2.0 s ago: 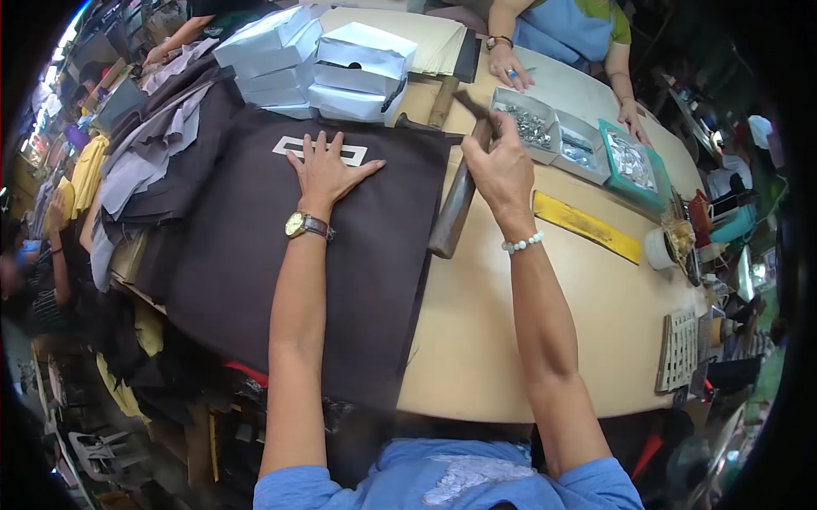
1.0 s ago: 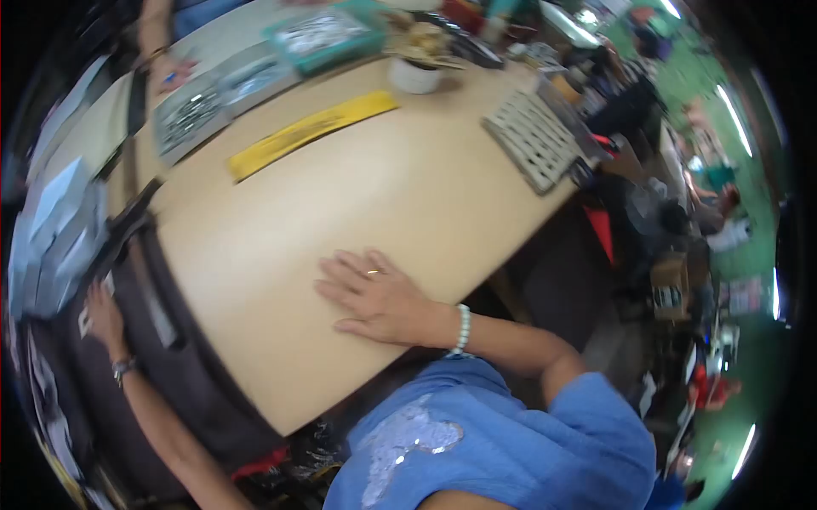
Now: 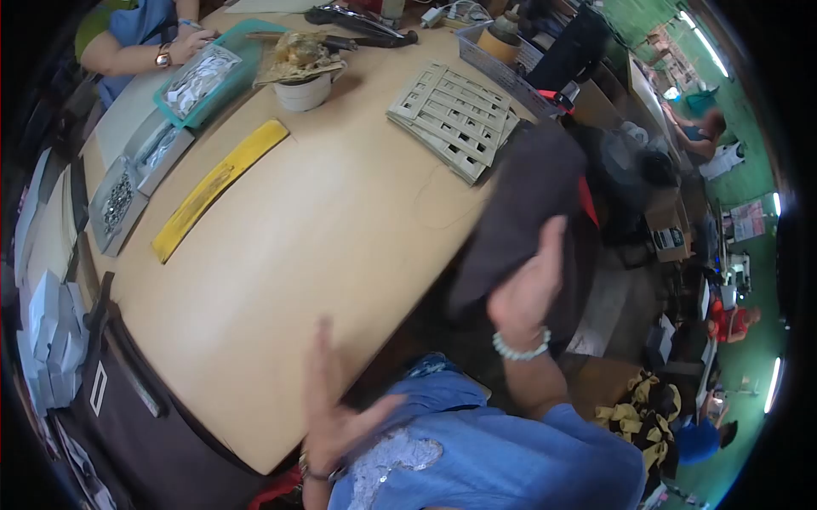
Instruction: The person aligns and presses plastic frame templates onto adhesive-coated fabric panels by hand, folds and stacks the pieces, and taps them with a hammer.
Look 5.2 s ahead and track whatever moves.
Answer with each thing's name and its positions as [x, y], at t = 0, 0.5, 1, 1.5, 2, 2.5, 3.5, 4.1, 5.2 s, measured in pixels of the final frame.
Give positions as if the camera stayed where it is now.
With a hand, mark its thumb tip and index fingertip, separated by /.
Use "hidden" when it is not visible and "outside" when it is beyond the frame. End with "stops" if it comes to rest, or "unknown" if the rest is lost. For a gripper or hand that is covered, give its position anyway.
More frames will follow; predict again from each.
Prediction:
dark brown fabric panel: [521, 223] [283, 294] [282, 300] [297, 323] stops
yellow guide strip: [216, 186] [216, 186] [216, 186] [216, 186] [216, 189] [247, 305] [241, 285] stops
left hand: [390, 390]/[314, 327] [214, 394]/[174, 374] [369, 354]/[308, 309] [368, 379]/[319, 333] [385, 381]/[348, 338] [381, 385]/[334, 342] [220, 373]/[198, 358] stops
right hand: [550, 217]/[516, 200] [318, 262]/[318, 214] [328, 343]/[319, 288] [447, 216]/[462, 177] [206, 194]/[209, 173] [243, 254]/[238, 235] [314, 253]/[303, 220] [310, 256]/[302, 217] [310, 258]/[303, 213]

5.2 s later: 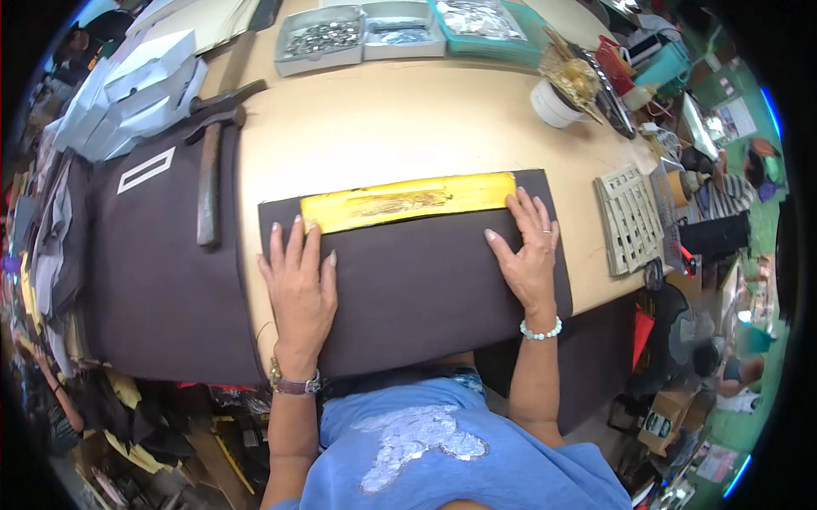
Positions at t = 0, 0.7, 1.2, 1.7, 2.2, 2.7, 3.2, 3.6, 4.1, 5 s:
cream rectangular slotted frame: hidden hidden hidden hidden hidden hidden hidden [640, 164] [543, 160] [397, 294]
cream rectangular slotted frame: hidden hidden hidden hidden hidden hidden hidden [675, 181] [593, 129] [492, 211]
cream rectangular slotted frame: hidden hidden hidden hidden hidden hidden hidden hidden [524, 163] [434, 392]

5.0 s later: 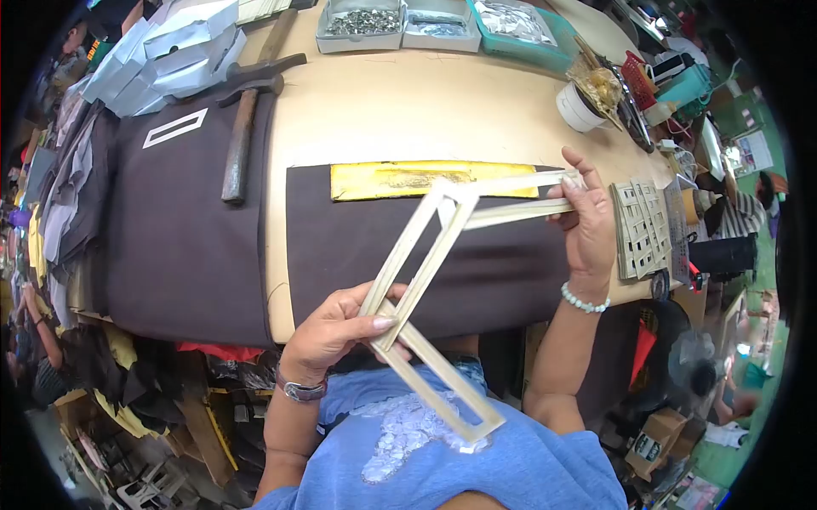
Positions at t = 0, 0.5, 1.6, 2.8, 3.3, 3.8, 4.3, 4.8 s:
cream rectangular slotted frame: [419, 261] [359, 230] [314, 228] [442, 219] [442, 220] [440, 220] stops
cream rectangular slotted frame: [513, 199] [618, 207] [606, 218] stops
cream rectangular slotted frame: [438, 376] [420, 327] [598, 222] stops
left hand: [385, 318]/[404, 291] [360, 278]/[368, 252] [355, 244]/[347, 204] [368, 199]/[373, 175] [368, 209]/[374, 179] [368, 211]/[376, 178] [367, 210]/[375, 178] [362, 230]/[384, 217]
right hand: [566, 177]/[560, 153] [651, 242]/[652, 234] [648, 266]/[667, 260] [508, 217]/[515, 190] [504, 216]/[517, 192] [500, 214]/[523, 194] [500, 213]/[525, 193] [501, 221]/[498, 212]

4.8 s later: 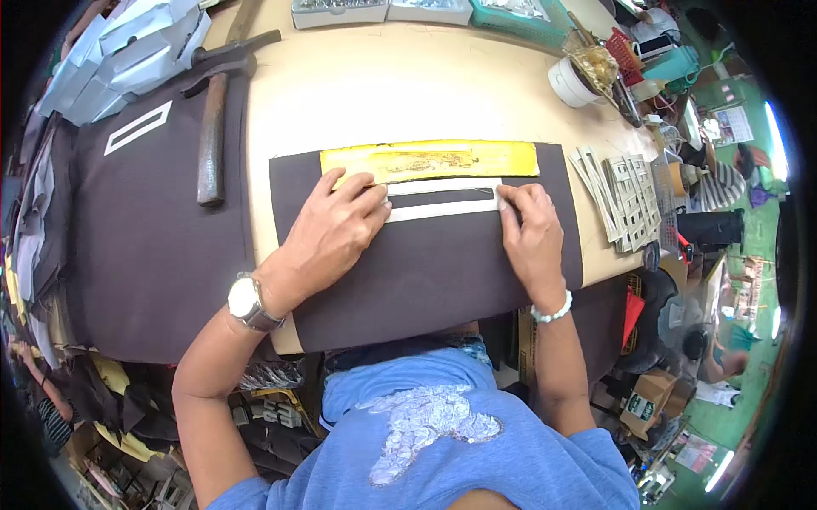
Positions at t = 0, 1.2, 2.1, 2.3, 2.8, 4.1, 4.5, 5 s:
dark brown fabric panel: [428, 249] [428, 249] [428, 249] [415, 229] [341, 277] [157, 217] [153, 223] [141, 236]
yellow guide strip: [430, 159] [430, 159] [424, 113] [448, 66] stops
cream rectangular slotted frame: [437, 199] [442, 195] [442, 195] [438, 197] [317, 251] [127, 131] stops
left hand: [363, 222]/[386, 206] [339, 234]/[388, 206] [329, 252]/[293, 209] [336, 259]/[304, 230] [207, 392]/[148, 355] [121, 146]/[101, 152] [166, 101]/[137, 104] [178, 113]/[152, 104]
right hand: [507, 203]/[504, 194] [405, 247]/[399, 203] [446, 126]/[444, 101] [506, 119]/[524, 91] [526, 206]/[544, 206] [209, 115]/[228, 81] [230, 96]/[231, 69] [201, 119]/[237, 53]

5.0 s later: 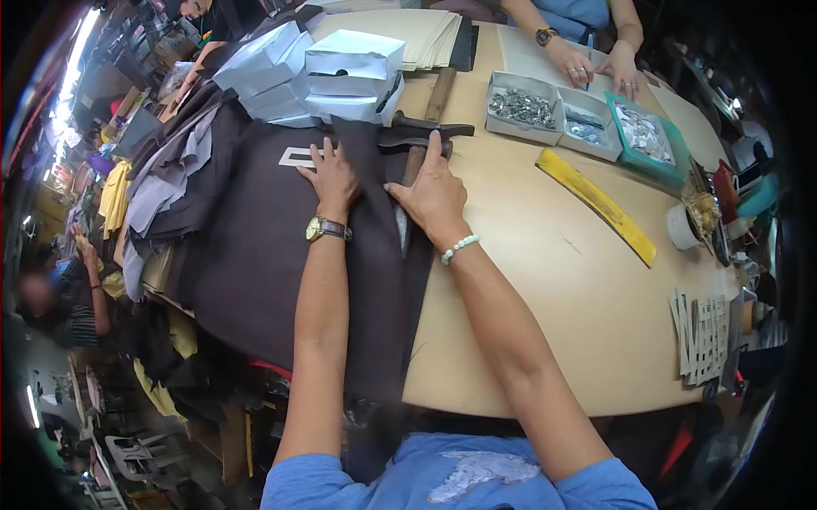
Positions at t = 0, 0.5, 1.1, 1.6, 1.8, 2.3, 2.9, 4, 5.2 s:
wooden-handled hammer: [410, 185] [455, 165] [400, 199] [410, 198] stops
dark brown fabric panel: [304, 252] [327, 259] stops
dark brown fabric panel: [655, 458] [655, 458] [655, 458] [655, 458] [655, 458] [645, 456] [607, 334] [541, 332] [537, 373]
yellow guide strip: [600, 203] [600, 203] [600, 203] [600, 203] [600, 203] [600, 203] [600, 203] [612, 205] [554, 341]
left hand: [365, 160]/[339, 140] [386, 159]/[340, 139] [353, 149]/[341, 138] [344, 142]/[334, 120] [348, 140]/[329, 111] [512, 336]/[518, 282] [525, 360]/[516, 310] [558, 421]/[590, 366] [492, 394]/[472, 349]
right hand: [399, 183]/[443, 138] [453, 139]/[486, 118] [391, 189]/[413, 162] [544, 385]/[574, 347] [660, 414]/[683, 414] [651, 442]/[649, 440] [605, 345]/[633, 311] [604, 183]/[609, 178] [603, 375]/[630, 349]

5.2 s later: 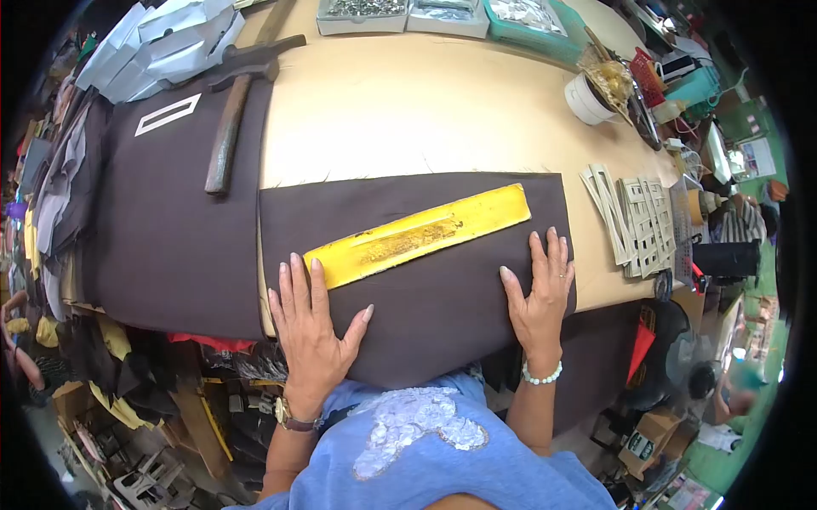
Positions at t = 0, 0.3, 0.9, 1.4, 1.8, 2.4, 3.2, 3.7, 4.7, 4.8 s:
dark brown fabric panel: [415, 278] [415, 273] [423, 262] [417, 270] stops
yellow guide strip: [419, 235] [419, 231] [432, 213] [425, 221] [425, 222] [426, 197] stops
left hand: [359, 310]/[310, 260] [329, 283]/[295, 230] [345, 222]/[312, 173] [323, 251]/[289, 206] [316, 258]/[294, 214] [334, 258]/[324, 219] [343, 255]/[324, 215] [336, 255]/[322, 213] [340, 251]/[327, 217] [338, 249]/[328, 216]
right hand: [505, 271]/[536, 236] [521, 229]/[543, 201] [533, 210]/[555, 188] [551, 223]/[566, 201] [537, 224]/[548, 208] [518, 230]/[529, 207] [514, 226]/[529, 201] [509, 229]/[526, 203] stops

